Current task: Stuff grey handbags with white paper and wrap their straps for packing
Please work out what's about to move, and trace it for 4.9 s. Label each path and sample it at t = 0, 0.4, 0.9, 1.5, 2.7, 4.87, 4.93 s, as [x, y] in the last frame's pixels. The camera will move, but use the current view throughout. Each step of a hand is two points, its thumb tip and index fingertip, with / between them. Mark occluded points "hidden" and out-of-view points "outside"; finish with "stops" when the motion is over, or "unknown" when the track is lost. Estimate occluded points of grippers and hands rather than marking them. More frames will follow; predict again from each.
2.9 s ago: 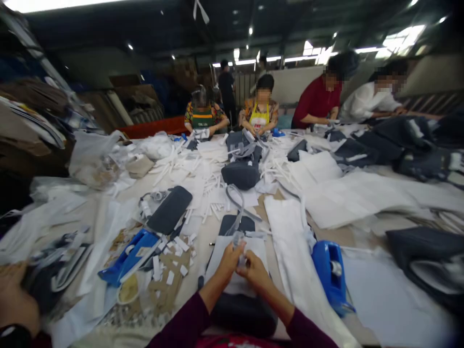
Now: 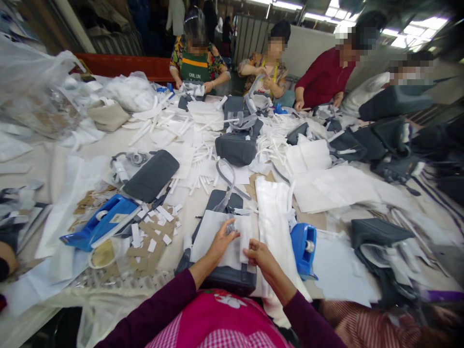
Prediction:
grey handbag strap: [228, 195] [233, 197] [236, 196] stops
left hand: [237, 232]/[235, 221] [244, 232]/[245, 229] [246, 232]/[248, 230] [245, 229]/[249, 229] [248, 229]/[249, 227] [254, 239]/[246, 226] [254, 239]/[246, 226]
right hand: [243, 250]/[248, 251] [250, 232]/[250, 241] [249, 232]/[246, 233] [244, 230]/[249, 231] [244, 232]/[246, 226] [322, 263]/[323, 264] [320, 262]/[322, 262]

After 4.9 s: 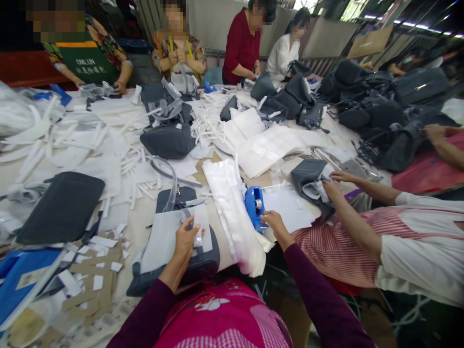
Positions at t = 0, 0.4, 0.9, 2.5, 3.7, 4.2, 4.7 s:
grey handbag strap: [174, 193] [173, 194] [170, 194] [166, 193] stops
piece of clear tape: hidden [266, 236] [257, 235] [196, 222] [192, 222] hidden hidden
left hand: [202, 224]/[194, 215] [201, 224]/[194, 217] [201, 227]/[195, 222] [201, 226]/[195, 223] [195, 227]/[185, 217] [181, 224]/[175, 225] unknown
right hand: [262, 215]/[265, 214] [268, 235]/[268, 235] [255, 238]/[256, 244] [198, 222]/[204, 222] [195, 221]/[195, 213] [192, 221]/[196, 207] [187, 229]/[191, 227]

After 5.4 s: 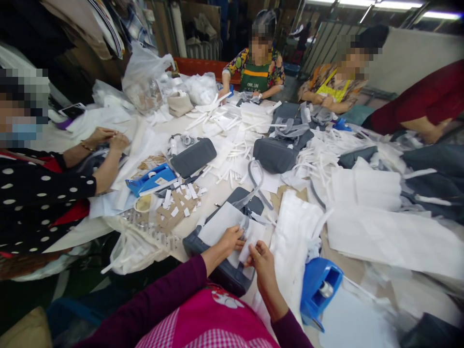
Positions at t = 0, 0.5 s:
left hand: [248, 230]/[245, 234] [246, 241]/[244, 245]

